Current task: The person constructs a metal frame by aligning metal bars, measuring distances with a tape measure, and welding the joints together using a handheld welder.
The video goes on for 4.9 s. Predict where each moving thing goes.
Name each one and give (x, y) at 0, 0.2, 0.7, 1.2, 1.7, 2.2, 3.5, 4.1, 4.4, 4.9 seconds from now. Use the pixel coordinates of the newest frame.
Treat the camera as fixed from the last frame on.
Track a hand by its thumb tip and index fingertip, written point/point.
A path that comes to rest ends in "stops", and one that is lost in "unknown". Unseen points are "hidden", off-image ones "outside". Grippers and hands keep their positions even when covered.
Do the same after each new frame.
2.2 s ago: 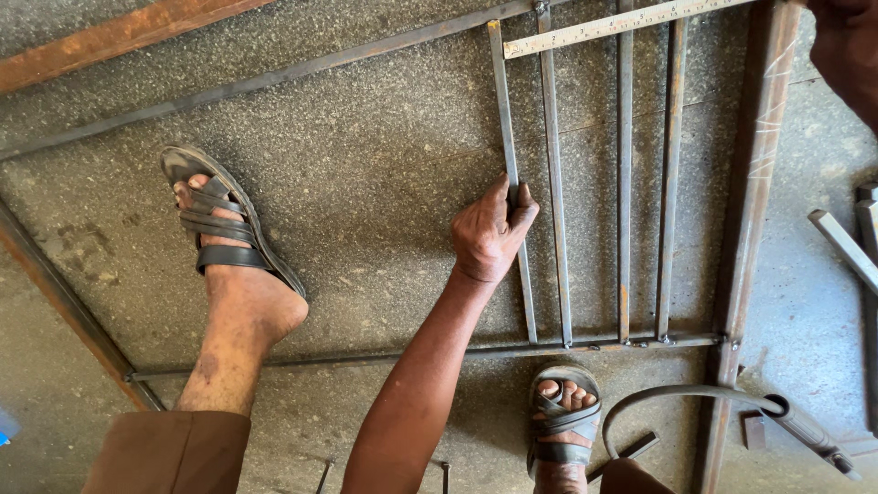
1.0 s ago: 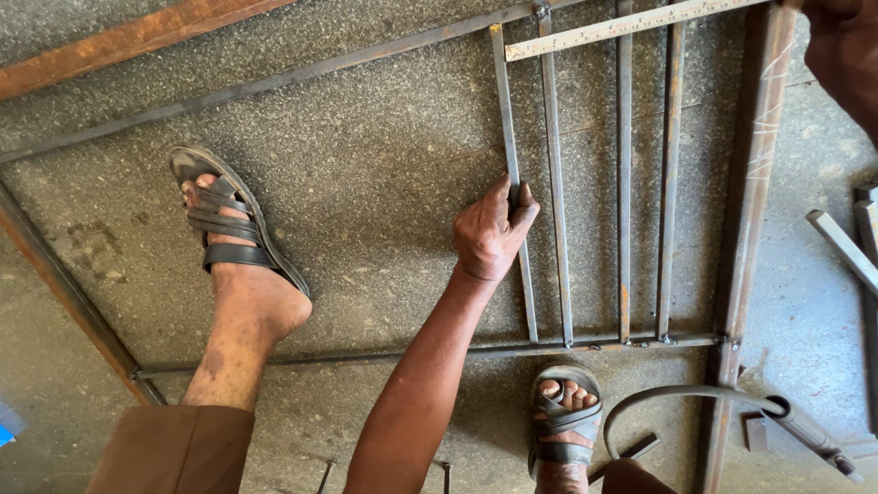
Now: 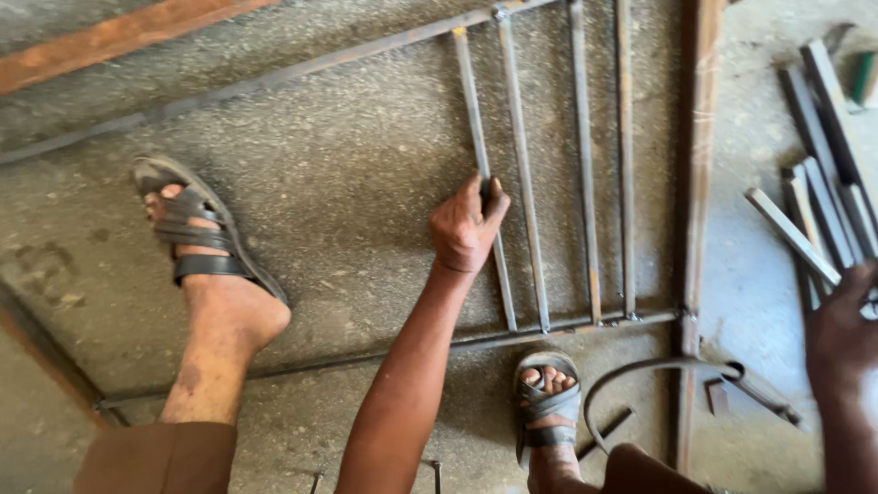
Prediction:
black welding electrode holder with cable: (763, 392) (763, 392) (748, 394) (837, 382) (606, 154) (530, 127) (509, 196) (493, 184) (489, 176) (527, 192)
short square steel bar: (484, 178) (482, 174) (481, 169) (483, 164) (486, 164) (479, 151) (468, 177) (459, 182) (456, 174) (469, 185)
left hand: (499, 183)/(482, 172) (495, 178)/(478, 167) (495, 173)/(473, 158) (499, 168)/(478, 157) (502, 169)/(481, 159) (496, 157)/(471, 146) (485, 190)/(462, 179) (470, 190)/(446, 180) (472, 184)/(447, 174) (480, 189)/(457, 179)

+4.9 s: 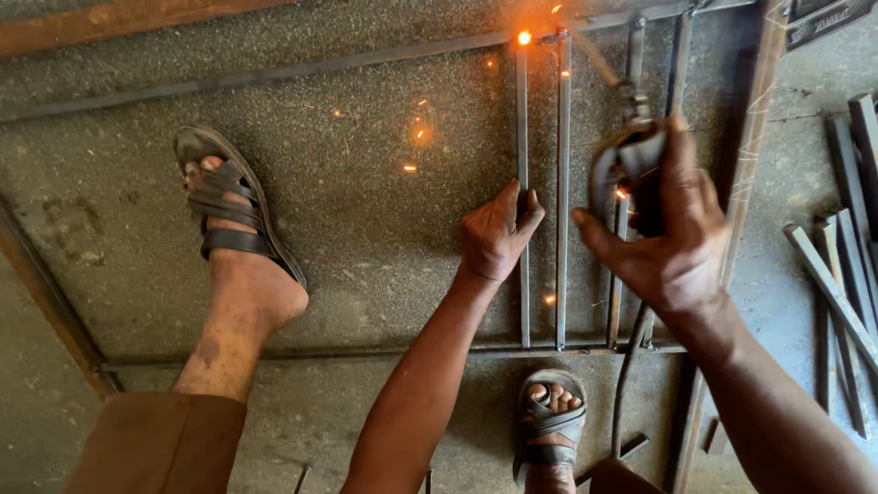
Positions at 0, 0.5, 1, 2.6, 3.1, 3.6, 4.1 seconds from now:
green and white tape measure: hidden hidden hidden hidden outside (744, 272) (523, 376)
black welding electrode holder with cable: (638, 172) (794, 157) (791, 192) outside (751, 490) outside outside
short square steel bar: (524, 191) (521, 197) (528, 192) (564, 148) stops
right hand: (581, 210)/(685, 121) (692, 212)/(838, 136) (719, 214)/(782, 167) (843, 460)/(828, 459) (715, 464)/(716, 449) (827, 484)/(849, 478) outside

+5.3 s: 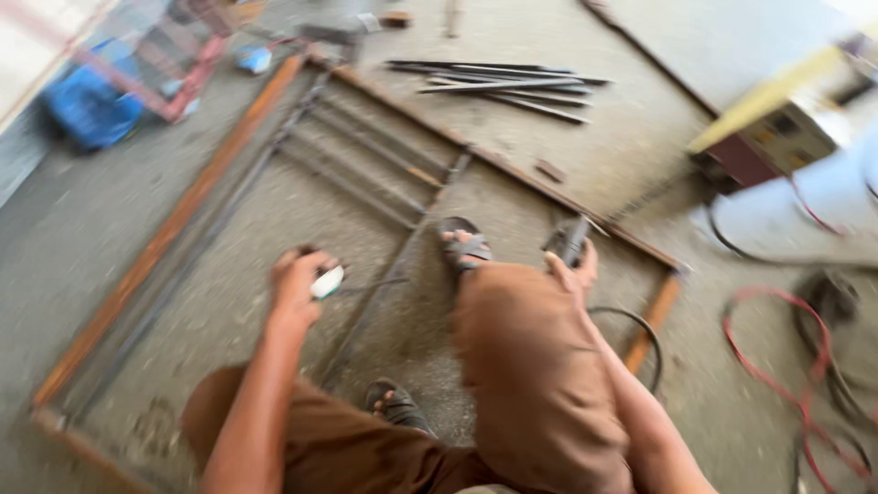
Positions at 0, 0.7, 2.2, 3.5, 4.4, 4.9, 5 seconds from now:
green and white tape measure: (327, 281) (274, 303) (417, 241) (346, 266) stops
black welding electrode holder with cable: (568, 243) outside (521, 175) stops
short square steel bar: (346, 188) (346, 188) (346, 188) (333, 155) stops
left hand: (325, 258)/(320, 249) (276, 281)/(259, 263) (441, 247)/(404, 216) (352, 256)/(346, 259) stops
right hand: (538, 254)/(564, 233) outside (418, 234)/(419, 231) (392, 186)/(400, 181) (395, 184)/(403, 185) (394, 183)/(395, 173) (394, 183)/(398, 172)

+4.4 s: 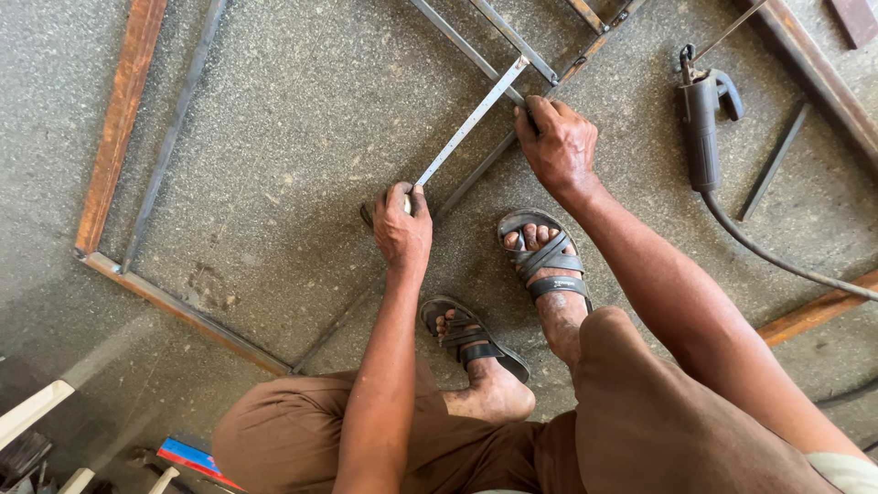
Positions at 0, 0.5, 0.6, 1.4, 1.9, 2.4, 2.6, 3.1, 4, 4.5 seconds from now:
green and white tape measure: (407, 203) (408, 203) (408, 204) (404, 201) (392, 178) stops
black welding electrode holder with cable: (701, 126) (701, 126) (701, 126) (701, 126) (701, 126) (701, 126) (701, 126) (716, 119) (614, 225) (614, 219)
left hand: (418, 191)/(411, 191) (419, 191)/(411, 192) (420, 192)/(411, 193) (417, 184)/(402, 180) (460, 72)/(460, 92) (480, 57)/(479, 60) stops
right hand: (520, 108)/(530, 111) (521, 113)/(530, 97) (520, 110)/(537, 94) (523, 115)/(548, 101) (524, 115)/(551, 101) (527, 116)/(554, 104) (526, 115)/(554, 102) (679, 148)/(741, 119) (572, 264)/(622, 201) (569, 255)/(613, 189)

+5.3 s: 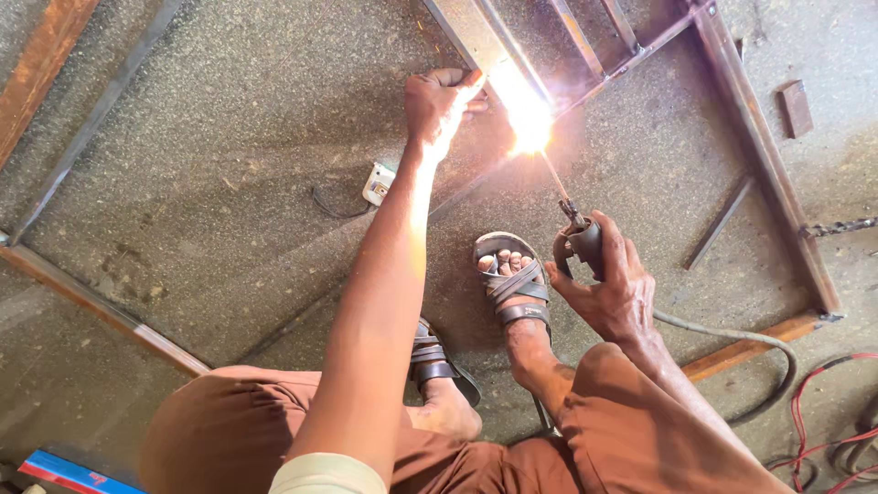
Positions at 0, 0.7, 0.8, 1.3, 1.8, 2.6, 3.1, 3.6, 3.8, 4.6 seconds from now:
black welding electrode holder with cable: (582, 244) (578, 250) (578, 251) (576, 250) (575, 250) (577, 237) (586, 238) (583, 245) (580, 243) (565, 236)
short square steel bar: (450, 37) (453, 39) (453, 40) (450, 38) (449, 41) (442, 30) (443, 25) (448, 28) (446, 27) (417, 34)
right hand: (551, 270)/(600, 212) (547, 274)/(593, 215) (547, 274)/(592, 214) (545, 276)/(586, 219) (545, 277)/(588, 219) (547, 262)/(591, 203) (552, 263)/(602, 211) (554, 267)/(594, 215) (551, 264)/(590, 213) (548, 256)/(578, 210)

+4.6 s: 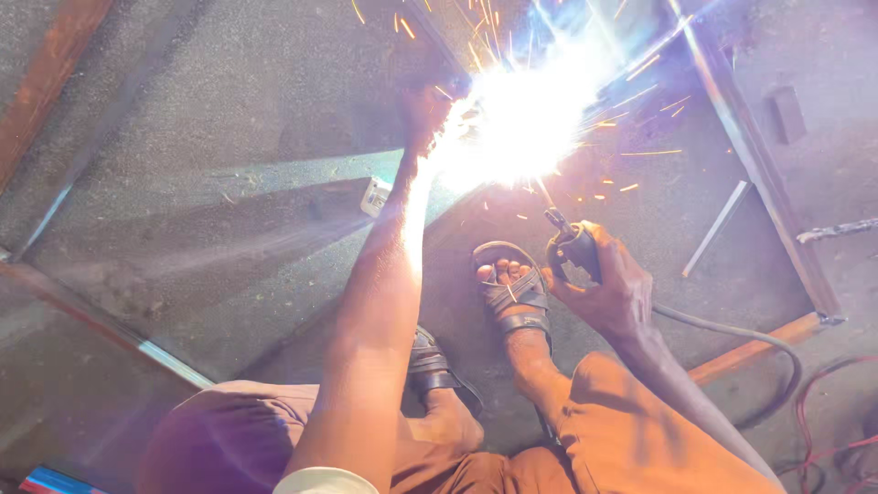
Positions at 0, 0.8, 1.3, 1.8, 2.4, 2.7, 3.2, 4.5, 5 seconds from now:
green and white tape measure: (375, 198) (375, 198) (375, 198) (388, 200) (391, 193) (390, 189) (357, 167) (404, 132) (357, 126)
black welding electrode holder with cable: (575, 250) (615, 227) (629, 227) (620, 300) stops
left hand: (483, 90)/(478, 94) (478, 86)/(477, 94) (442, 168)/(419, 148) (408, 216)/(375, 188) (414, 209)/(362, 184) (407, 206)/(355, 183) (382, 181)/(318, 157) (443, 149)/(379, 105) (385, 119)/(369, 121)
right hand: (555, 270)/(586, 225) (600, 244)/(627, 229) (599, 236)/(646, 225) outside (463, 475)/(478, 467) (498, 441)/(508, 432) (640, 396)/(646, 394) (661, 417)/(657, 405) outside

